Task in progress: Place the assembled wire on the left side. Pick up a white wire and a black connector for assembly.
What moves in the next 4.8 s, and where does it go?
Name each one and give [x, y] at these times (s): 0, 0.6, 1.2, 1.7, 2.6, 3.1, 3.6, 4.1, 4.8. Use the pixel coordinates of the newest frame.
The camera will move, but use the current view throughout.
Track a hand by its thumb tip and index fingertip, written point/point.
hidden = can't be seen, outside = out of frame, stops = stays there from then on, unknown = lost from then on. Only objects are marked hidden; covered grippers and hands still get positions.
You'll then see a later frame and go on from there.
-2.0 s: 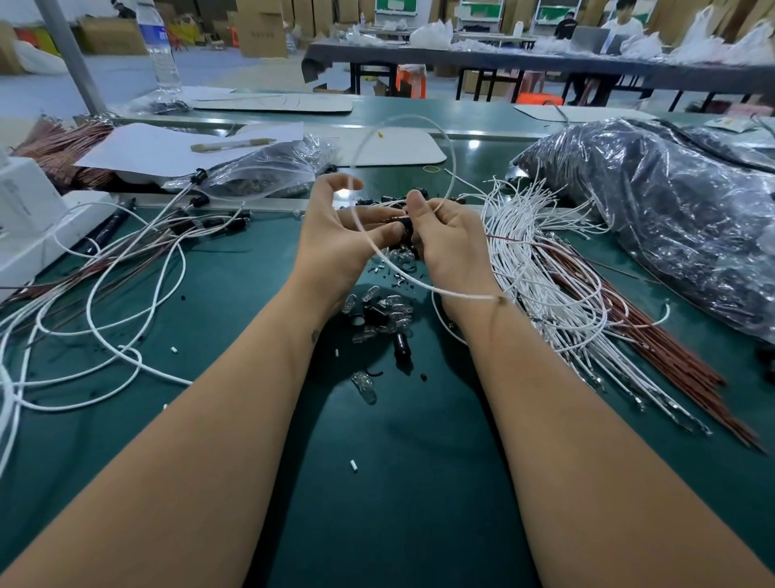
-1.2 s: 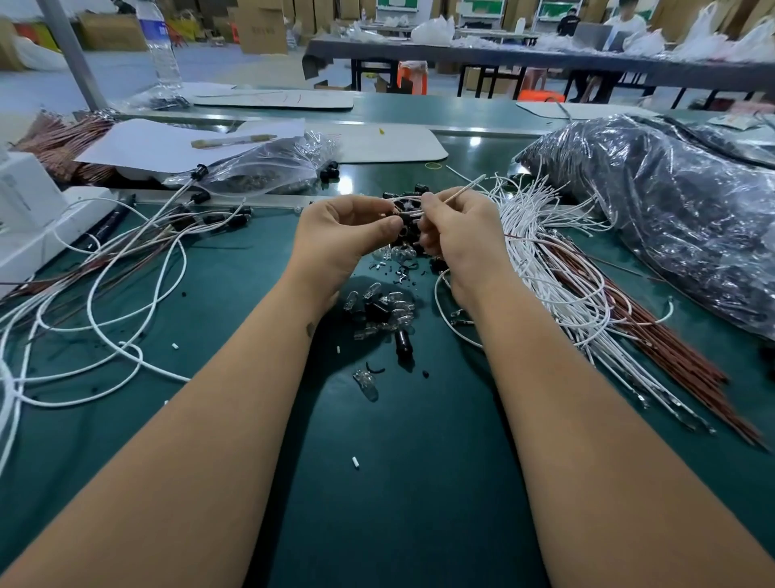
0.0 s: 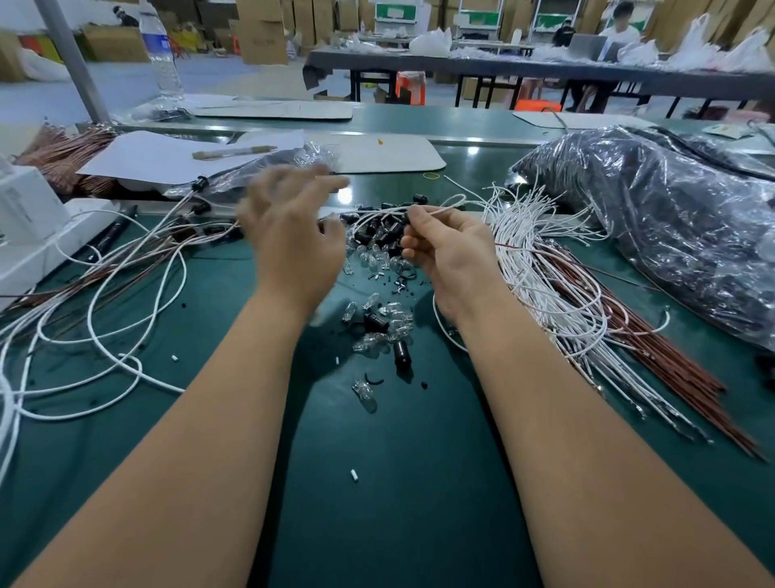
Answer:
black socket connector: hidden hidden [389, 232] [384, 214] [376, 224] [383, 231] stops
white wire: [375, 212] [364, 227] [252, 242] [248, 240] [243, 243] [252, 240] [254, 245] [258, 244] [272, 241]
brown wire: [517, 247] [515, 246] [509, 247] [510, 245] [497, 246] [500, 248] [498, 246] [502, 247] [493, 246]
left hand: [328, 214]/[343, 178] [364, 229]/[377, 202] [386, 226]/[390, 225] [369, 221]/[377, 221] [363, 223]/[369, 225] [369, 233]/[373, 232] [375, 238]/[380, 232] [380, 240]/[378, 244] [383, 227]/[380, 234]
right hand: [408, 213]/[409, 217] [402, 219]/[407, 220] [391, 224]/[398, 221] [420, 213]/[420, 199] [407, 221]/[402, 227] [409, 219]/[404, 228] [406, 228]/[404, 238] [407, 230]/[405, 239] [392, 227]/[396, 230]

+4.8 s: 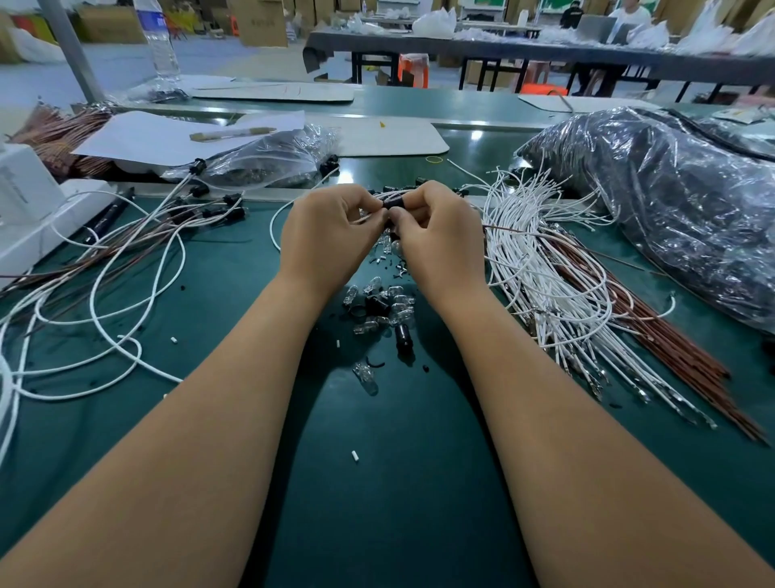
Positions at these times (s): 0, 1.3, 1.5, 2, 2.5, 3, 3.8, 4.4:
black socket connector: [390, 215] [429, 229] [424, 221] [392, 189] [400, 195] [383, 198] [393, 215] [393, 216]
white wire: [271, 222] [289, 217] [285, 217] [279, 220] [285, 219] [279, 221] stops
brown wire: [496, 228] [543, 233] [496, 181] [494, 170] [490, 202] [506, 185] [510, 175] [503, 180]
left hand: [384, 208]/[382, 215] [417, 227]/[419, 235] [409, 220]/[412, 228] [376, 190]/[380, 194] [383, 200]/[386, 201] [369, 200]/[375, 202] [377, 211]/[380, 218] [379, 210]/[380, 219]
right hand: [394, 208]/[398, 211] [563, 238]/[549, 229] [519, 158]/[511, 147] [470, 175]/[482, 171] [403, 208]/[401, 208] [456, 186]/[453, 187] [448, 192]/[445, 193] [435, 196]/[432, 198]

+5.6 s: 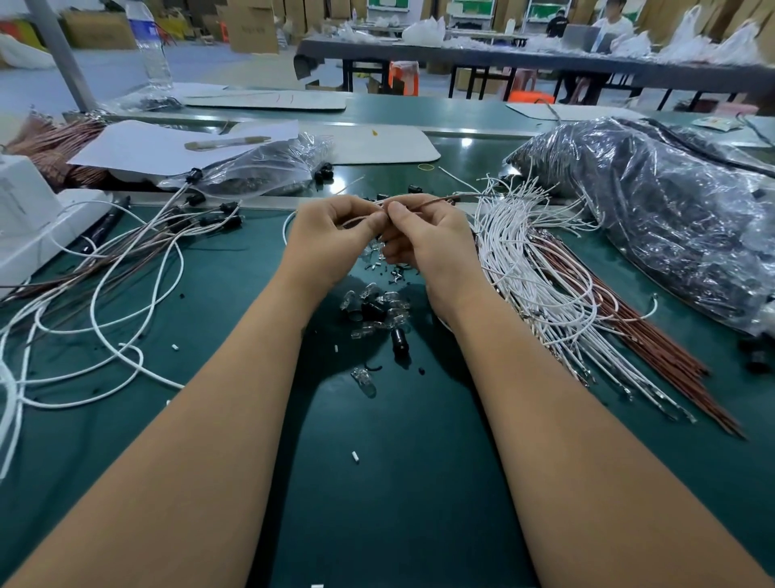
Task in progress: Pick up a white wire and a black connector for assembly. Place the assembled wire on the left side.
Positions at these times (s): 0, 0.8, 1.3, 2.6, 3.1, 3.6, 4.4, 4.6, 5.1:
black socket connector: hidden hidden [388, 226] [392, 223] [393, 219] [392, 215] [376, 206] [346, 200] [369, 216]
white wire: [285, 228] [276, 239] [266, 240] [272, 243] [272, 243] [273, 245] [270, 246] [258, 253] [251, 250]
brown wire: [442, 199] [374, 219] [360, 232] [333, 253] [256, 299] [252, 297] [228, 306] [216, 328] [217, 326]
left hand: [383, 217]/[386, 213] [379, 222]/[386, 215] [368, 226]/[372, 223] [383, 234]/[376, 233] [379, 232]/[377, 247] [377, 229]/[375, 245] [364, 219]/[372, 220] [336, 211]/[344, 220] [358, 223]/[366, 233]
right hand: [393, 205]/[385, 211] [389, 213]/[389, 210] [427, 198]/[420, 211] [417, 213]/[413, 211] [414, 212]/[411, 216] [410, 222]/[398, 216] [385, 217]/[392, 220] [370, 279]/[362, 277] [395, 238]/[393, 226]

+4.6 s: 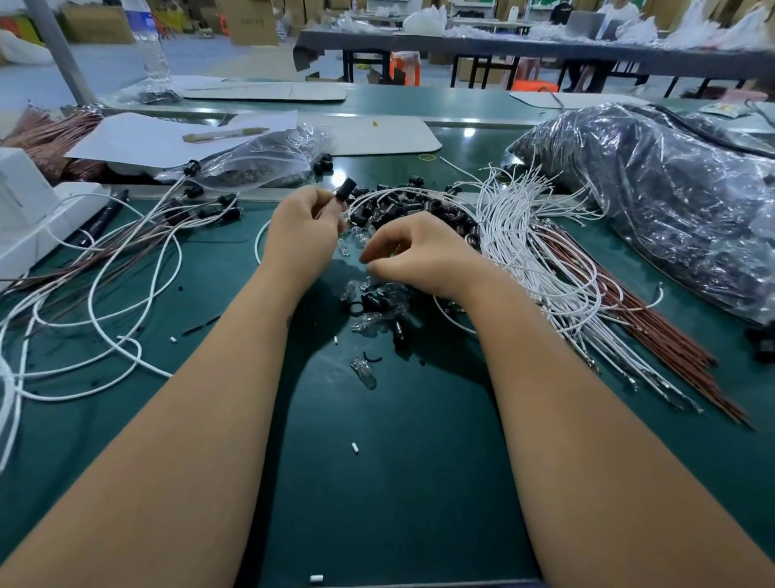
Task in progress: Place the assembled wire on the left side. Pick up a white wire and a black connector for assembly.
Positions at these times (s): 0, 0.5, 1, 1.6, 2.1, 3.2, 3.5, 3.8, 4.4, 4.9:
black socket connector: [345, 189] [369, 205] [384, 217] [387, 217] [384, 215] [391, 210] [379, 210] [384, 215] [391, 220] [390, 219]
brown wire: [216, 320] [217, 318] [220, 310] [223, 309] [226, 306] [231, 313] [221, 318] [221, 319] [225, 316] [225, 314]
small clear glass bulb: hidden [392, 217] [398, 212] [402, 214] hidden [410, 207] [411, 199] [402, 210] [407, 216] [404, 216]
left hand: [335, 200]/[343, 210] [358, 212]/[366, 222] [371, 221]/[378, 232] [371, 216]/[373, 227] [369, 220]/[374, 227] [373, 213]/[379, 228] [364, 213]/[375, 220] [369, 216]/[376, 225] [376, 225]/[380, 232] [375, 220]/[377, 231]
right hand: [371, 269]/[362, 267] [395, 227]/[394, 215] [406, 205]/[400, 201] [404, 208]/[404, 211] [397, 207]/[401, 213] [420, 197]/[417, 200] [415, 193]/[408, 194] [412, 199]/[407, 206] [415, 202]/[412, 213] [407, 208]/[404, 215]

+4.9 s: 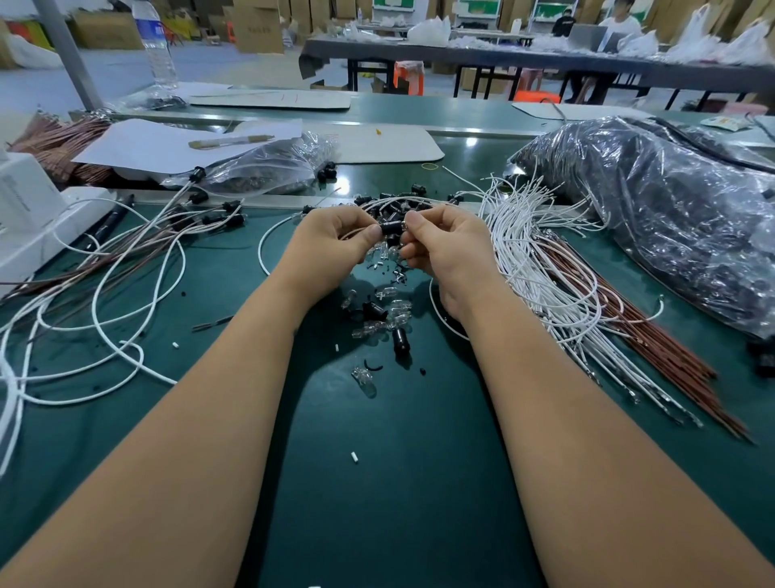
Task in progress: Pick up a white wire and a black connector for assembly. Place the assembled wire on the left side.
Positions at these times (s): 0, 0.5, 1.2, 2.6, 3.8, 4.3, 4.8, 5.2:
black socket connector: [392, 228] [390, 232] [392, 231] [351, 177] [383, 225] [388, 227] [384, 230] [385, 222]
white wire: [259, 246] [260, 246] [265, 246] [308, 219] [279, 231] [280, 229] [304, 227] [311, 223]
brown wire: [226, 320] [225, 321] [220, 319] hidden [246, 279] [243, 277] [245, 268] [249, 265]
left hand: [377, 229]/[379, 240] [376, 230]/[377, 234] [376, 230]/[382, 244] [358, 184]/[367, 186] [367, 222]/[377, 227] [377, 224]/[374, 237] [377, 224]/[372, 236] [375, 218]/[372, 228]
right hand: [409, 217]/[406, 224] [404, 223]/[407, 232] [404, 215]/[409, 225] [393, 216]/[401, 222] [403, 211]/[401, 215] [403, 219]/[401, 222] [399, 226]/[397, 231] [397, 216]/[398, 221]

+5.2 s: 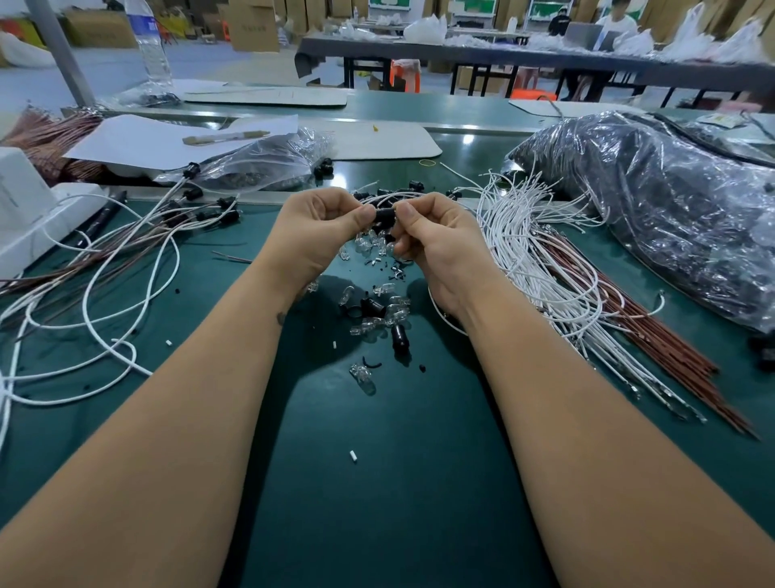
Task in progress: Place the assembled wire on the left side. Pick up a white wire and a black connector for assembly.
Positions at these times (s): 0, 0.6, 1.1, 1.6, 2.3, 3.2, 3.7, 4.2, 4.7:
black socket connector: [384, 217] [365, 193] hidden hidden [378, 209] [389, 216] [393, 213] [385, 209] [394, 209]
white wire: [309, 218] [261, 226] [278, 227] [283, 226] [289, 216] [289, 214] [284, 232] stops
brown wire: [245, 261] [227, 275] [250, 272] [249, 271] [242, 275] [255, 269] [264, 272] [263, 273] [272, 278]
left hand: [373, 212]/[370, 223] [348, 204]/[358, 205] [374, 220]/[375, 218] [379, 220]/[382, 218] [360, 216]/[365, 233] [377, 221]/[377, 216] [377, 218]/[379, 213] [377, 220]/[370, 225] [390, 222]/[394, 222]
right hand: [396, 211]/[397, 216] [393, 228]/[386, 215] [388, 212]/[382, 217] [391, 209]/[389, 212] [407, 212]/[407, 203] [413, 204]/[408, 208] [410, 211]/[405, 214] [395, 213]/[388, 214] [400, 207]/[402, 206]

